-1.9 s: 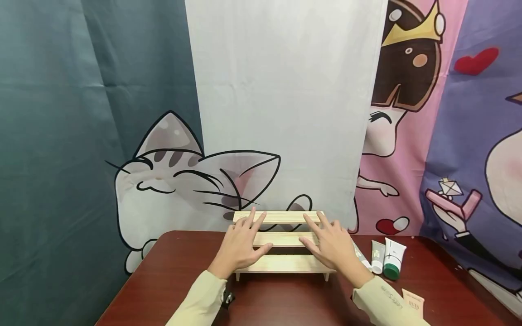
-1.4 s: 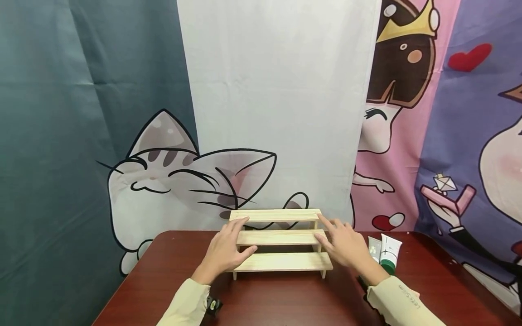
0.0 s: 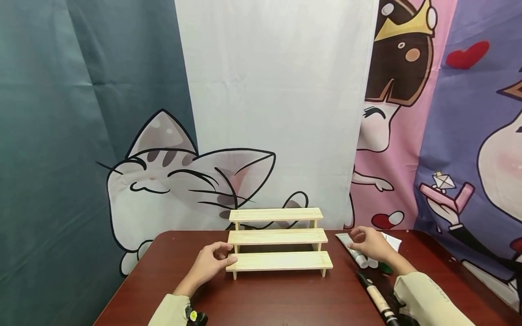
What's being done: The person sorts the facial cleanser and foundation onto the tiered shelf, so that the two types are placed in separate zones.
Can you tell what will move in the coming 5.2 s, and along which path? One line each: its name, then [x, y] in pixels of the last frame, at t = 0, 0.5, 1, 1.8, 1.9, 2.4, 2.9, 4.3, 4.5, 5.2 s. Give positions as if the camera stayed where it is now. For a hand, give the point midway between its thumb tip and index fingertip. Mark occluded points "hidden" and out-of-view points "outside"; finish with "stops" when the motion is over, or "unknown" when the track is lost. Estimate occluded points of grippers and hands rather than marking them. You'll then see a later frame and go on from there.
small gray cleanser tube: [351, 249] [352, 250] [352, 250] [348, 248] [347, 248] [347, 249] [345, 244] [333, 220] [329, 219] [318, 217]
right hand: [350, 244] [353, 247] [353, 248] [351, 252] [350, 251] [352, 251] [349, 246] [338, 222] [333, 222] [323, 218]

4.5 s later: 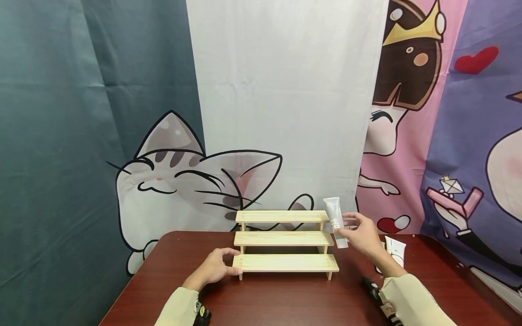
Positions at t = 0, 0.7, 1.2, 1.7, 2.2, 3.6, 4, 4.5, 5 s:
small gray cleanser tube: [336, 222] [326, 219] [314, 218] [296, 217] [288, 219] [277, 209] [272, 205] [269, 201] [264, 198]
right hand: [339, 224] [329, 221] [316, 219] [298, 218] [290, 221] [279, 212] [273, 207] [269, 203] [265, 201]

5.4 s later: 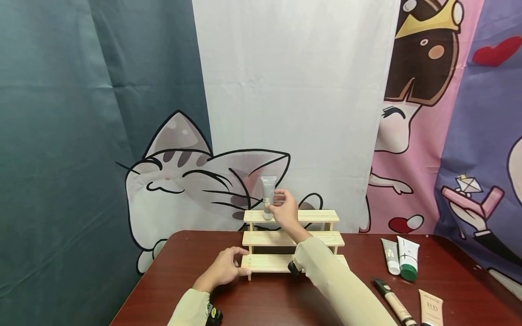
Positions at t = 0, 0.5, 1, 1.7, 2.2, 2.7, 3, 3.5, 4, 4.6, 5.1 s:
right hand: [269, 200] [267, 200] [266, 201] [272, 202] [279, 207] [295, 209] [300, 212] [311, 215] [324, 218] [338, 221] [348, 222]

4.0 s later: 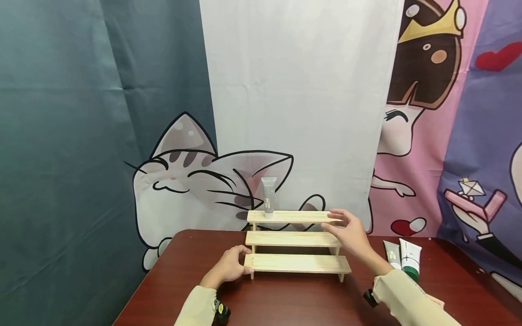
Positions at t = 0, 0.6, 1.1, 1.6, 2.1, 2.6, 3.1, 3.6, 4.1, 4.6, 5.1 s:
white tube with green cap: [410, 259] [410, 259] [410, 259] [410, 259] [410, 259] [410, 259] [410, 259] [410, 259] [410, 259] [410, 259] [398, 249]
right hand: [326, 219] [340, 222] [350, 223] [360, 224] [364, 230] [371, 233] [380, 238] [385, 242] [388, 245] [391, 250] [391, 257]

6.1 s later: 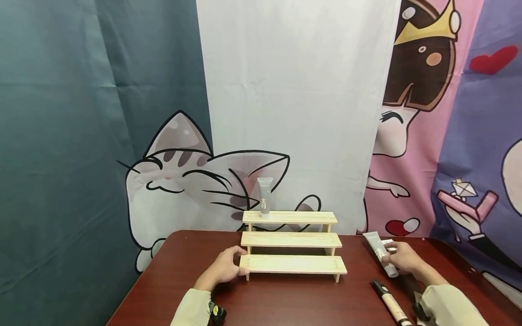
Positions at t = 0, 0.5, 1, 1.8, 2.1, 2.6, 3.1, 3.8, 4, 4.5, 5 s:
small gray cleanser tube: [381, 252] [381, 245] [377, 239] [370, 231] [366, 229] [359, 225] [352, 223] [345, 222] [344, 221] [337, 219] [330, 217]

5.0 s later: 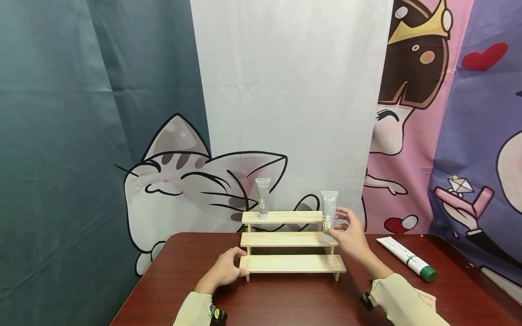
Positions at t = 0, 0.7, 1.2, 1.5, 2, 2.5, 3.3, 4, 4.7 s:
small gray cleanser tube: [329, 216] [320, 214] [311, 212] [307, 210] [303, 208] [298, 204] [287, 198] stops
right hand: [330, 220] [321, 218] [313, 217] [309, 216] [303, 212] [298, 209] [288, 202] stops

